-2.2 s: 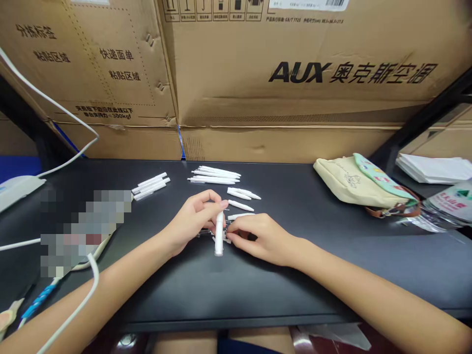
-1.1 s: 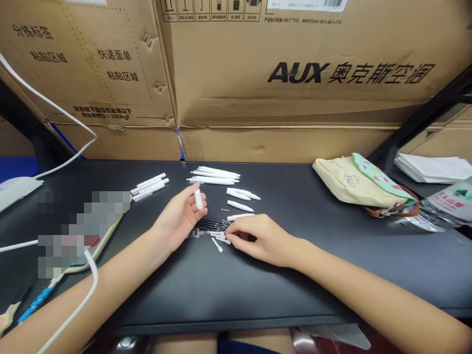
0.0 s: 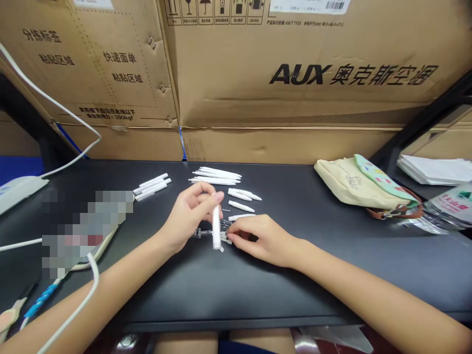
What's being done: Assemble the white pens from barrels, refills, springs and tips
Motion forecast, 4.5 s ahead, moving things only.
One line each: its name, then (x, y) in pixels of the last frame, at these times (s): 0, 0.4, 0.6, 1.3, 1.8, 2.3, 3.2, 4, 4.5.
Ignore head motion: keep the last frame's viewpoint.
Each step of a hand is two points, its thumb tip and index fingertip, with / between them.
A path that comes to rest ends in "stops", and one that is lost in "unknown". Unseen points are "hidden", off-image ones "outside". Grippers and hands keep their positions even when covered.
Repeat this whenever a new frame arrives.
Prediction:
white pen barrel: (216, 226) (198, 202) (199, 204) (202, 207) (219, 242) (209, 221) (222, 262) (192, 197) (181, 194)
left hand: (226, 194)/(213, 199) (205, 183)/(200, 192) (205, 183)/(200, 192) (212, 187)/(204, 197) (238, 208)/(224, 212) (222, 192)/(211, 201) (242, 244)/(232, 243) (190, 172)/(191, 181) (184, 173)/(190, 176)
right hand: (232, 238)/(230, 243) (232, 237)/(231, 244) (232, 238)/(230, 244) (232, 238)/(231, 244) (231, 238)/(231, 245) (233, 238)/(231, 244) (233, 241)/(234, 248) (242, 204)/(240, 208) (212, 220)/(212, 225)

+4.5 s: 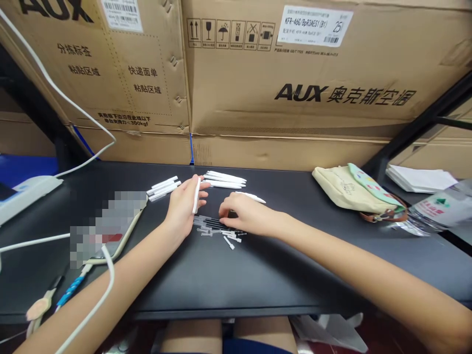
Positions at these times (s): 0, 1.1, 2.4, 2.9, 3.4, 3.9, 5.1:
white pen barrel: (197, 195) (226, 205) (223, 222) (218, 212) (218, 214) (220, 221) (218, 217)
thin black pen refill: (215, 219) (257, 190) (245, 196) (231, 181) (233, 186) (241, 196) (237, 188)
small metal spring: hidden hidden hidden (241, 224) (248, 220) (253, 199) (242, 181)
left hand: (200, 176)/(205, 178) (243, 201)/(236, 202) (246, 202)/(241, 208) (234, 192)/(231, 198) (234, 195)/(237, 190) (242, 203)/(243, 205) (240, 198)/(239, 200)
right hand: (224, 219)/(224, 224) (265, 179)/(260, 187) (248, 198)/(244, 197) (251, 226)/(247, 233) (260, 224)/(253, 230) (256, 206)/(258, 202) (250, 209)/(250, 200)

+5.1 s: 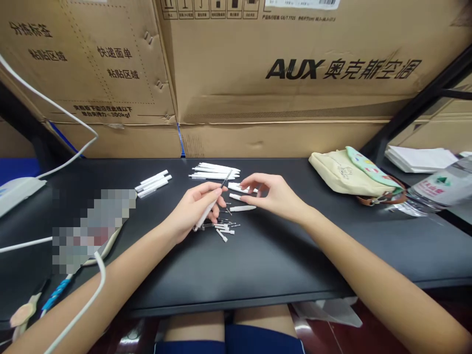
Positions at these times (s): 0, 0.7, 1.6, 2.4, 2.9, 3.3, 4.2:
white pen barrel: (206, 211) (205, 210) (210, 219) (218, 211) (219, 210) (226, 211) (225, 214)
thin black pen refill: (226, 179) (223, 178) (235, 195) hidden hidden hidden hidden
white tapered pen tip: (243, 208) (247, 189) (253, 177) (245, 189) (243, 191) (246, 196) (247, 197)
left hand: (228, 190)/(229, 192) (225, 188)/(226, 189) (236, 202)/(237, 206) (237, 202)/(235, 209) (239, 205)/(236, 212) (240, 207)/(239, 214) (242, 208)/(241, 217)
right hand: (240, 200)/(241, 191) (247, 194)/(249, 196) (252, 172)/(257, 177) (240, 194)/(239, 192) (239, 199)/(236, 193) (236, 200)/(238, 202) (235, 199)/(239, 205)

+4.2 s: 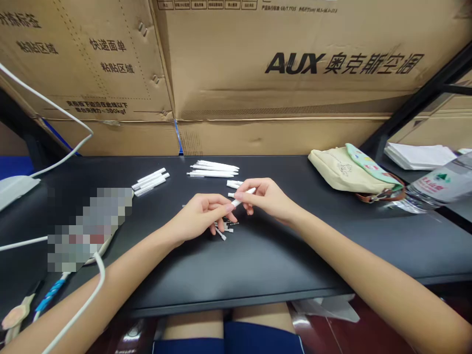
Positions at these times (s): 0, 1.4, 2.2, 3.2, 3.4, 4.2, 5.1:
white pen barrel: (223, 212) (220, 205) (211, 223) (217, 203) (218, 199) (203, 183) (196, 182)
white tapered pen tip: (246, 195) (239, 188) (238, 193) (233, 189) (233, 192) (229, 201) (221, 200)
left hand: (241, 206)/(239, 215) (235, 199)/(236, 204) (238, 200)/(239, 204) (232, 201)/(230, 203) (227, 203)/(226, 201) (193, 170)/(193, 172) (185, 168)/(183, 169)
right hand: (233, 197)/(237, 203) (244, 180)/(244, 185) (243, 181)/(245, 188) (240, 184)/(235, 183) (237, 184)/(239, 190) (231, 208)/(229, 208) (224, 204)/(223, 209)

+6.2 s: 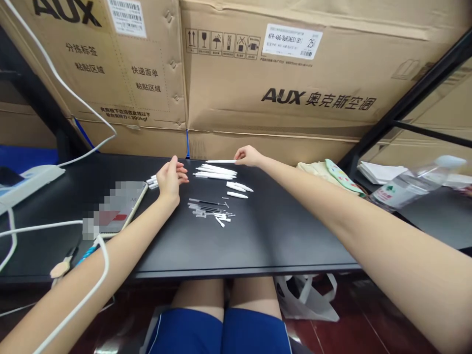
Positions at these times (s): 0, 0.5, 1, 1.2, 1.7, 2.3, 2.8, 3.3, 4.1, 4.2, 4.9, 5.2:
small white pen plunger: (221, 222) (221, 222) (221, 222) (221, 222) (217, 224) (222, 193) (223, 170) (220, 182) (225, 179) stops
small gray pen button: hidden hidden hidden hidden (204, 216) (213, 191) (219, 173) (216, 180) (221, 179) (221, 179) hidden hidden

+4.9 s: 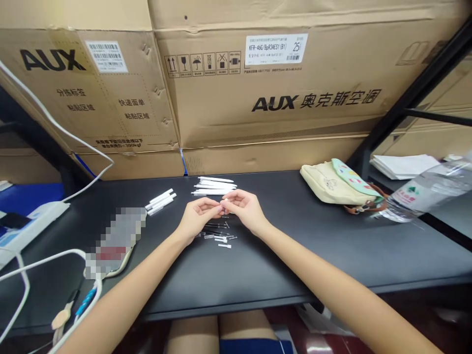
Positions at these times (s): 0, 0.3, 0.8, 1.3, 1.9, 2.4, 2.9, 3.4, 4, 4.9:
white pen barrel: (161, 206) (161, 206) (161, 206) (161, 206) (161, 206) (161, 206) (169, 200) (177, 200) (224, 218) (221, 215)
left hand: (225, 208)/(220, 208) (224, 208)/(217, 208) (224, 209)/(215, 210) (227, 212)/(217, 209) (228, 212)/(217, 208) (226, 209)/(219, 206) (167, 205)/(162, 200) (179, 202)/(175, 204) (227, 216)/(227, 220) (224, 212)/(222, 194)
right hand: (220, 203)/(223, 202) (221, 202)/(219, 204) (221, 203)/(216, 205) (222, 203)/(218, 205) (222, 203)/(223, 205) (222, 205)/(224, 204) (226, 199)/(229, 202) (226, 198)/(230, 201) (229, 195)/(235, 199) (225, 204)/(224, 199)

